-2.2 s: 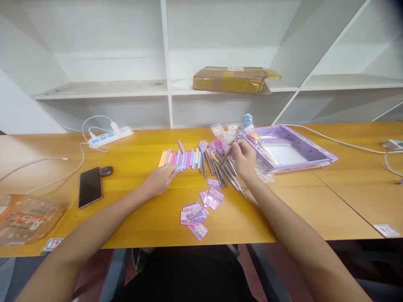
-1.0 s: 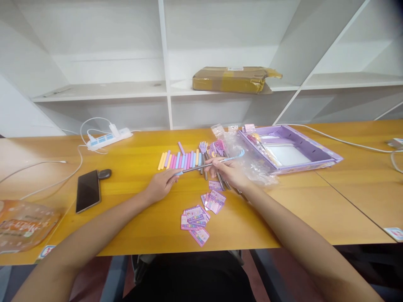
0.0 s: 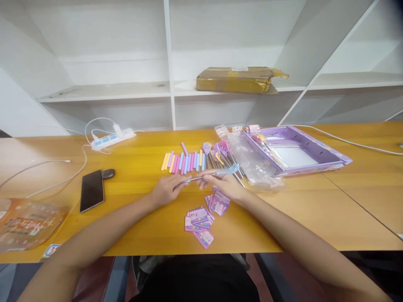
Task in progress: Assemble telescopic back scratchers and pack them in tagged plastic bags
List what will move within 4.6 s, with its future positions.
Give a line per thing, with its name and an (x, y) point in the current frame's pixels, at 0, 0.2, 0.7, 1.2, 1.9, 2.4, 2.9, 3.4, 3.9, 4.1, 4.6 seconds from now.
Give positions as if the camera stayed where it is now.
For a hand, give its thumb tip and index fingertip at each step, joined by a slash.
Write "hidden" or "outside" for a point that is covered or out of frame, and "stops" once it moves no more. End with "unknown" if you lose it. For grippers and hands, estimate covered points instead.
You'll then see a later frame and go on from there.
telescopic metal back scratcher with blue claw: (212, 174) (211, 175) (202, 173) (201, 178) (199, 178) (197, 175) (194, 157) (203, 142) (203, 147) (204, 147) (212, 144)
light blue handle sleeve: (184, 181) (185, 181) (182, 177) (184, 182) hidden hidden hidden (135, 149) (136, 155) (138, 153) (140, 153)
left hand: (185, 184)/(191, 178) (186, 185)/(192, 178) (183, 180)/(187, 175) (187, 185)/(191, 180) (186, 183)/(191, 176) (186, 181)/(185, 179) (163, 160)/(166, 160) (139, 150)/(140, 150) (137, 156)/(137, 157) (138, 153)/(135, 156) (141, 151)/(142, 152)
right hand: (205, 177)/(198, 178) (201, 178)/(194, 179) (218, 164)/(218, 167) (206, 172)/(209, 175) (207, 171)/(207, 172) (202, 178)/(197, 172) (220, 156)/(217, 157) (264, 139)/(260, 140) (265, 144)/(260, 140) (270, 147)/(265, 141) (288, 141)/(279, 138)

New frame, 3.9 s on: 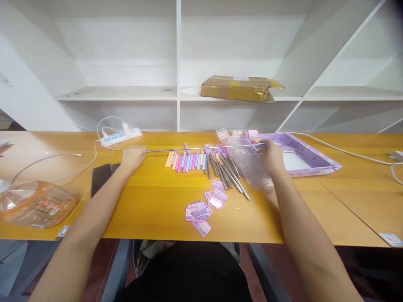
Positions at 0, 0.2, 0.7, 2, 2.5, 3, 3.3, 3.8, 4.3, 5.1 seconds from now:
telescopic metal back scratcher with blue claw: (205, 148) (206, 147) (213, 144) (194, 169) (197, 161) (207, 145) (208, 147) (211, 147) (206, 153) (193, 168)
light blue handle sleeve: (142, 152) (144, 150) (147, 150) (182, 169) (162, 158) (145, 149) (147, 151) (149, 151) (173, 161) hidden
left hand: (143, 153)/(143, 154) (144, 150)/(141, 153) (148, 148)/(148, 149) (180, 171)/(184, 169) (172, 162)/(177, 161) (145, 148)/(149, 149) (150, 151)/(150, 152) (151, 151)/(151, 151) (175, 162)/(175, 159) (180, 171)/(182, 168)
right hand: (262, 147)/(257, 143) (266, 150)/(262, 145) (282, 145)/(275, 142) (203, 171)/(199, 170) (211, 162)/(211, 166) (274, 136)/(274, 146) (268, 145)/(267, 151) (262, 149)/(270, 144) (226, 154)/(230, 147) (206, 172)/(201, 169)

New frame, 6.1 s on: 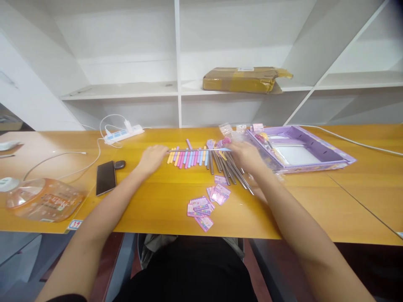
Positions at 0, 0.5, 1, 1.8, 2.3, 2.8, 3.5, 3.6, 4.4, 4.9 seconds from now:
telescopic metal back scratcher with blue claw: (199, 150) (207, 140) (215, 145) (210, 145) (194, 165) (195, 164) (195, 159) (196, 160) stops
light blue handle sleeve: hidden (146, 145) (152, 150) (158, 149) (184, 167) stops
left hand: (167, 153)/(166, 155) (148, 145)/(148, 146) (154, 151)/(150, 154) (160, 153)/(159, 150) (185, 168)/(186, 166) (182, 167)/(183, 164) (176, 167)/(191, 161) stops
right hand: (231, 150)/(222, 148) (270, 141)/(261, 136) (283, 143)/(281, 136) (257, 144)/(258, 138) (203, 168)/(202, 158) (208, 169)/(203, 156) (235, 152)/(245, 152) (236, 153)/(244, 155) (241, 152)/(249, 147) (252, 146)/(253, 145)

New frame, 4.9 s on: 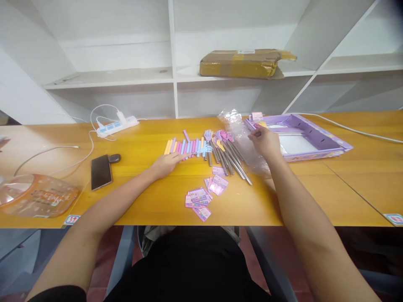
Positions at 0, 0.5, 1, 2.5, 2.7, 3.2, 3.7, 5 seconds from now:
telescopic metal back scratcher with blue claw: (193, 154) (193, 150) (195, 159) (196, 162) (196, 162) (195, 163) (195, 164) (172, 150)
light blue handle sleeve: (182, 158) (183, 156) (186, 169) hidden hidden hidden hidden (187, 163)
clear plastic bag: (242, 137) (247, 126) (195, 159) (167, 149) (169, 149) (175, 153) (183, 156) (158, 138)
left hand: (176, 160)/(190, 155) (177, 159)/(190, 152) (196, 171)/(196, 173) (174, 145)/(172, 150) (174, 146)/(172, 151) (178, 150)/(176, 154) (186, 159)/(183, 159) (171, 144)/(170, 147)
right hand: (250, 136)/(251, 135) (253, 129)/(255, 130) (201, 161)/(204, 161) (198, 165)/(191, 164) (199, 164)/(192, 164) (198, 166)/(192, 165) (195, 168)/(193, 157) (194, 176)/(191, 166)

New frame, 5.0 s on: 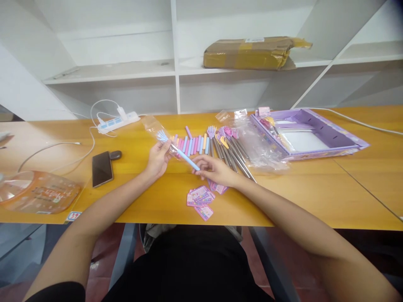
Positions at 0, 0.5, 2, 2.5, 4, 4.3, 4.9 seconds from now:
telescopic metal back scratcher with blue claw: (173, 147) (174, 146) (173, 142) (181, 145) (181, 149) (180, 144) (179, 142)
light blue handle sleeve: (188, 160) (188, 163) (183, 157) (189, 161) (191, 164) (187, 161) (180, 159)
clear plastic bag: (159, 134) (163, 135) (170, 139) (176, 140) stops
left hand: (172, 141)/(171, 144) (192, 161)/(192, 162) (187, 155)/(188, 155) (196, 170)/(196, 162) (196, 172)/(195, 168) (190, 169)/(192, 164) (179, 162)/(180, 160)
right hand: (196, 174)/(193, 164) (193, 178)/(195, 164) (198, 169)/(195, 169) (197, 169)/(197, 169) (198, 167)/(202, 175) (199, 167)/(206, 175) (198, 192)/(202, 186)

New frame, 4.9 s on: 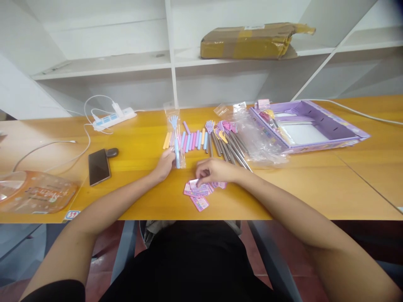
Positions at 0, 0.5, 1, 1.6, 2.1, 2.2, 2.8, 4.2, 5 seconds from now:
telescopic metal back scratcher with blue claw: (176, 138) (186, 144) (192, 178) (192, 204) (194, 207) (194, 208) stops
light blue handle sleeve: (178, 155) (186, 162) (188, 200) (194, 230) (194, 232) (194, 233) (194, 234) stops
clear plastic bag: (175, 136) (185, 144) (189, 191) (192, 214) stops
pink and purple paper tag: (196, 185) (204, 151) (197, 159) (190, 172) (197, 157) (197, 157) (195, 154) (193, 162) (193, 165)
left hand: (177, 158)/(178, 156) (183, 167)/(185, 164) (191, 162)/(192, 159) (189, 156)/(190, 157) (190, 159)/(190, 157) (191, 162)/(191, 158) (192, 162)/(193, 159) (193, 162)/(191, 160) (191, 159)/(189, 157)
right hand: (196, 188)/(201, 182) (207, 148)/(210, 151) (198, 156)/(203, 159) (190, 174)/(198, 173) (198, 154)/(200, 157) (199, 154)/(200, 156) (200, 153)/(198, 151) (197, 160)/(193, 158) (196, 160)/(196, 160)

